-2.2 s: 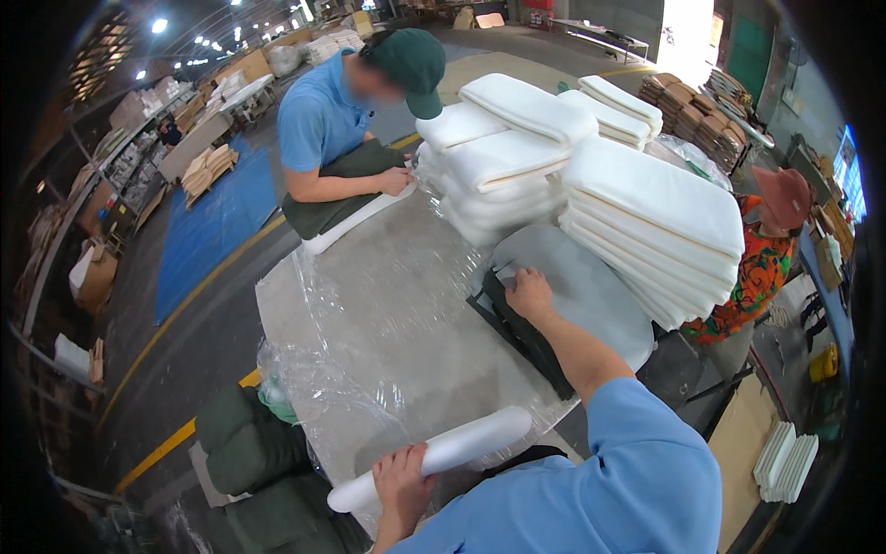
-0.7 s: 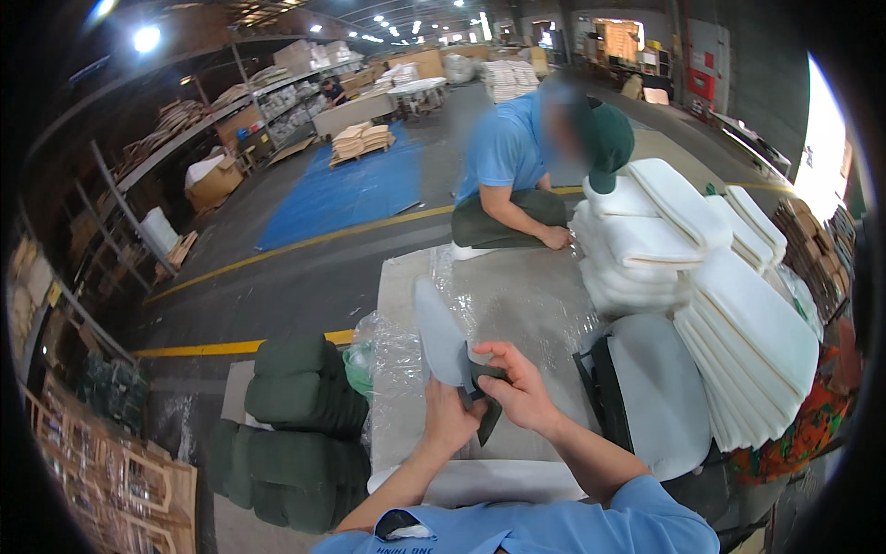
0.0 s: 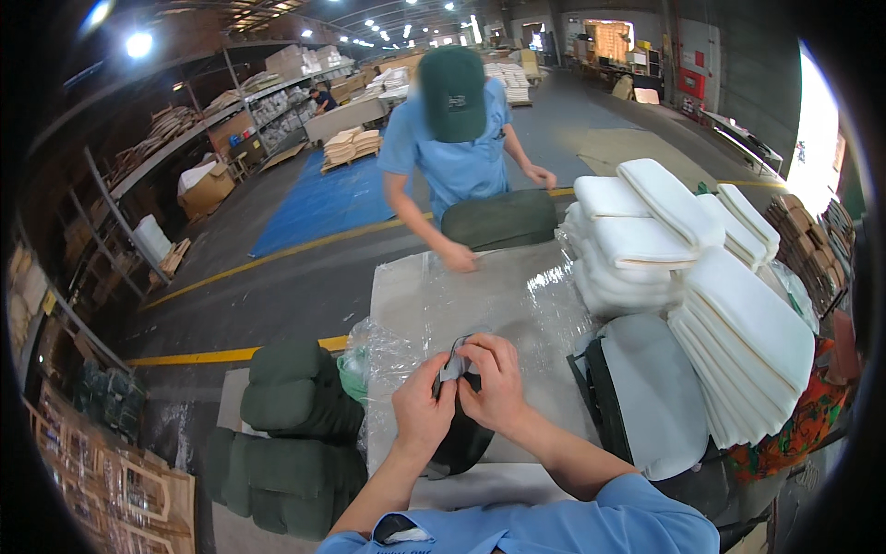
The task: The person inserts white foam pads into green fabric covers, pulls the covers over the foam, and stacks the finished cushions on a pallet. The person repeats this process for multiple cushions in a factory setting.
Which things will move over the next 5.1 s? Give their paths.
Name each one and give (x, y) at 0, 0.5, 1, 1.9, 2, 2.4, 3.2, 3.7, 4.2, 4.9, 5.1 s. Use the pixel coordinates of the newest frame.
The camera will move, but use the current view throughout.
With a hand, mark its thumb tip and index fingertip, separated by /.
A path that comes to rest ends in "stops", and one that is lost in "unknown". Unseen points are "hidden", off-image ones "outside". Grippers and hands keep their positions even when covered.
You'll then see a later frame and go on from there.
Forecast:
green fabric cover with grey lining: (462, 415) (465, 425) (477, 423) (462, 410) (461, 408) (460, 412) (482, 415) (468, 405) (475, 421) (452, 403) (442, 397)
left hand: (449, 377)/(444, 353) (436, 375)/(438, 359) (451, 387)/(457, 375) (448, 399)/(440, 390) (450, 398)/(441, 390) (423, 401)/(424, 374) (463, 434)/(470, 407) (429, 410)/(448, 396) (436, 461)/(467, 433) (393, 375)/(423, 366) (375, 379)/(408, 365)
right hand: (464, 378)/(461, 351) (456, 378)/(452, 369) (473, 372)/(467, 383) (463, 411)/(480, 385) (467, 408)/(482, 387) (490, 386)/(490, 377) (488, 359)/(489, 353) (486, 353)/(483, 353) (463, 350)/(464, 347) (491, 383)/(499, 378) (500, 375)/(505, 372)

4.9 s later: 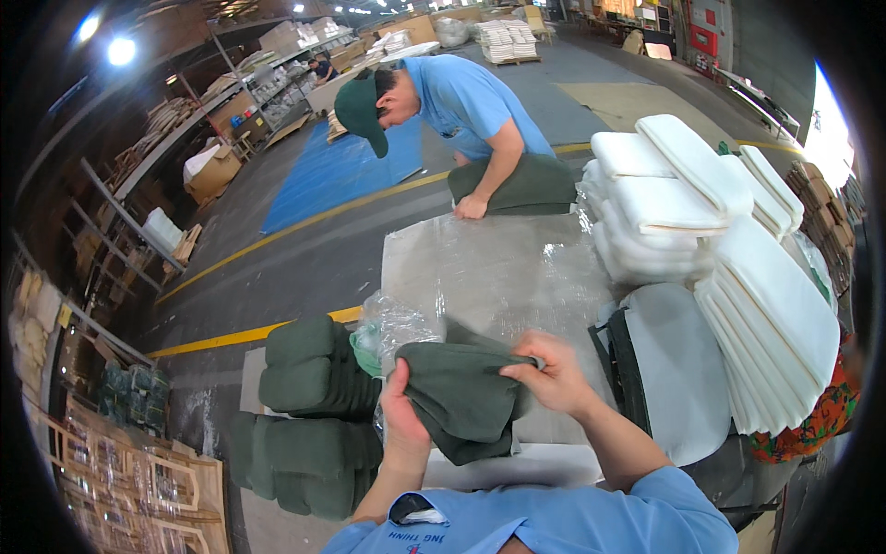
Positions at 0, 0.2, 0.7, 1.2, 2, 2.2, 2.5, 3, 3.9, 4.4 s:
green fabric cover with grey lining: (462, 392) (451, 386) (495, 331) (534, 301) (521, 351) (519, 339) (538, 364) (541, 382) (543, 395) (540, 388)
left hand: (398, 363)/(431, 350) (378, 370)/(414, 351) (397, 341)/(394, 331) (447, 335)/(434, 315) (480, 347)/(472, 323) (492, 337)/(492, 317) (512, 339)/(507, 311) (521, 337)/(536, 317) (509, 395)/(528, 388) (513, 382)/(514, 377)
right hand: (504, 370)/(512, 364) (513, 360)/(520, 356) (520, 279)/(524, 286) (617, 328)/(621, 295) (563, 341)/(557, 316) (573, 335)/(570, 314) (546, 342)/(546, 319) (559, 358)/(559, 336) (533, 366)/(534, 359) (527, 335)/(525, 338)

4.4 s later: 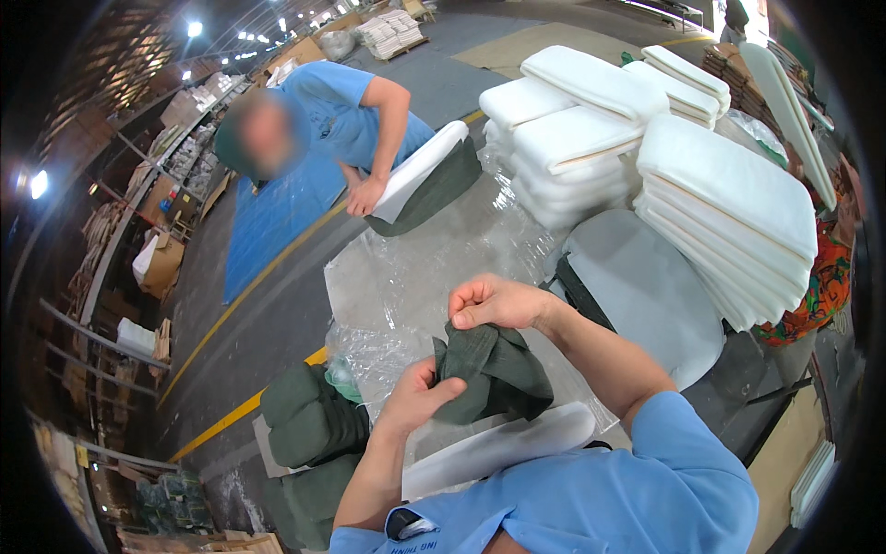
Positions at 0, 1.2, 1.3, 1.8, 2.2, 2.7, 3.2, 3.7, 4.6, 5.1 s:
green fabric cover with grey lining: (489, 373) (472, 379) (438, 374) (399, 350) (362, 345) (370, 363) (379, 381) (376, 378) (368, 370) (355, 354)
left hand: (459, 375)/(462, 369) (448, 409)/(461, 375) (390, 385)/(398, 355) (331, 389)/(329, 339) (364, 369)/(359, 337) unknown
right hand: (451, 328)/(453, 330) (447, 336)/(443, 311) (449, 322)/(447, 283) (448, 317)/(450, 294) (423, 346)/(419, 331) (396, 359)/(390, 335) (421, 314)/(431, 307) (392, 331)/(386, 277) (402, 323)/(408, 294) (429, 310)/(434, 280)

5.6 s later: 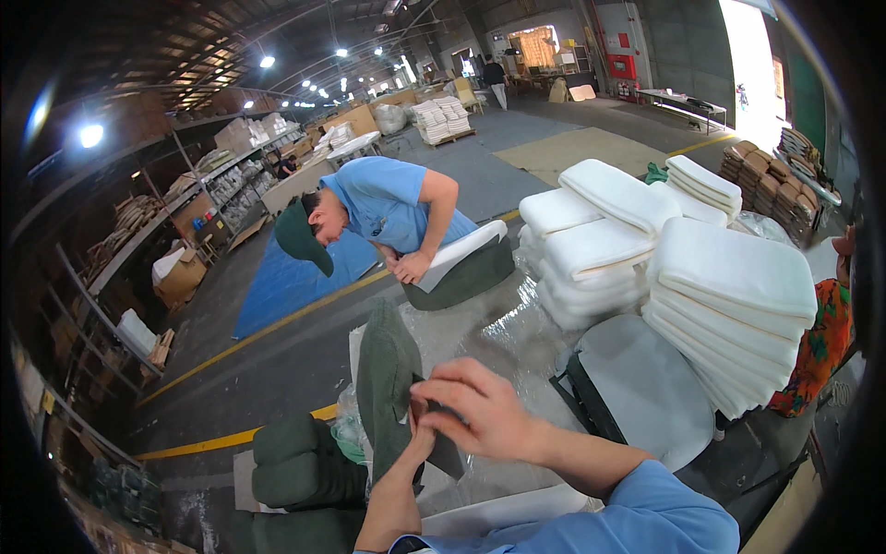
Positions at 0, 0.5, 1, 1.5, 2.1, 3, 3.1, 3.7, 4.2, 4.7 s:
green fabric cover with grey lining: (392, 388) (417, 390) (424, 396) (428, 384) (408, 398) (416, 432) (421, 434) (354, 408) (361, 408) (359, 389)
left hand: (419, 400)/(420, 380) (419, 403)/(421, 387) (421, 403)/(431, 389) (413, 370)/(429, 354) (375, 380)/(390, 362) (357, 411)/(369, 390) (359, 412)/(370, 392) (302, 393)/(310, 374) (303, 392)/(308, 373) (370, 360)/(363, 347)
right hand: (428, 420)/(421, 390) (436, 397)/(424, 372) (419, 409)/(419, 400) (405, 447)/(402, 435) (394, 498)/(375, 486) (461, 405)/(460, 397) (464, 401)/(465, 394) (509, 406)/(492, 394) (481, 408)/(475, 396) (439, 426)/(442, 371)

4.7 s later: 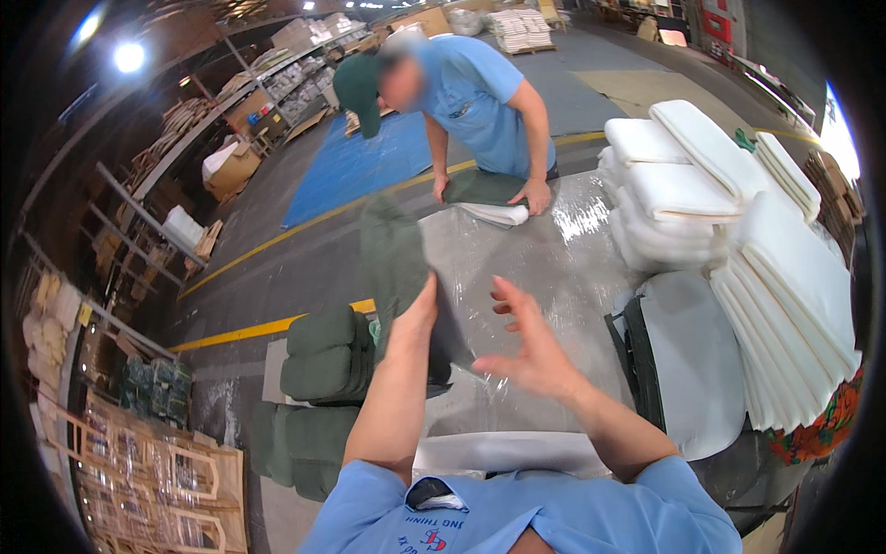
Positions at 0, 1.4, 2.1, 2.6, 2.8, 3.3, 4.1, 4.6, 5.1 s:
green fabric cover with grey lining: (401, 288) (519, 341) (525, 327) (500, 328) (488, 326) (445, 345) (475, 386) (424, 329) (448, 398)
white foam pad: (504, 454) (504, 454) (497, 448) (461, 457) (459, 462) (425, 480) stops
left hand: (419, 257)/(412, 241) (489, 447)/(509, 398) (495, 462)/(499, 436) (457, 464)/(467, 445) (457, 471)/(468, 451) (421, 387)/(403, 354) (459, 369)/(477, 372) (373, 294)/(392, 274) (414, 387)/(436, 364)
right hand: (485, 345)/(501, 282) (555, 277)/(558, 265) (559, 279)/(564, 274) (559, 280)/(563, 280) (550, 279)/(553, 273) (485, 292)/(485, 288) (484, 357)/(483, 354) (565, 420)/(566, 405) (520, 368)/(514, 349)

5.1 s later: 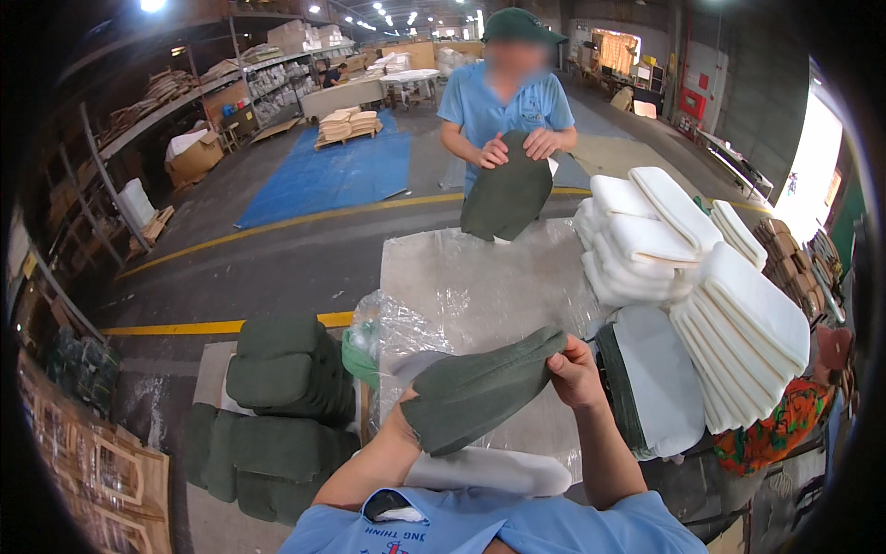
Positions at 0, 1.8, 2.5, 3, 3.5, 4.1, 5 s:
green fabric cover with grey lining: (478, 391) (409, 337) (401, 353) hidden hidden (421, 333) (541, 385)
right hand: (553, 357)/(544, 342) (396, 425)/(393, 388) (383, 449)/(346, 415) (494, 345)/(465, 345) (438, 361)/(379, 375) (488, 326)/(489, 267) (633, 354)/(637, 334)

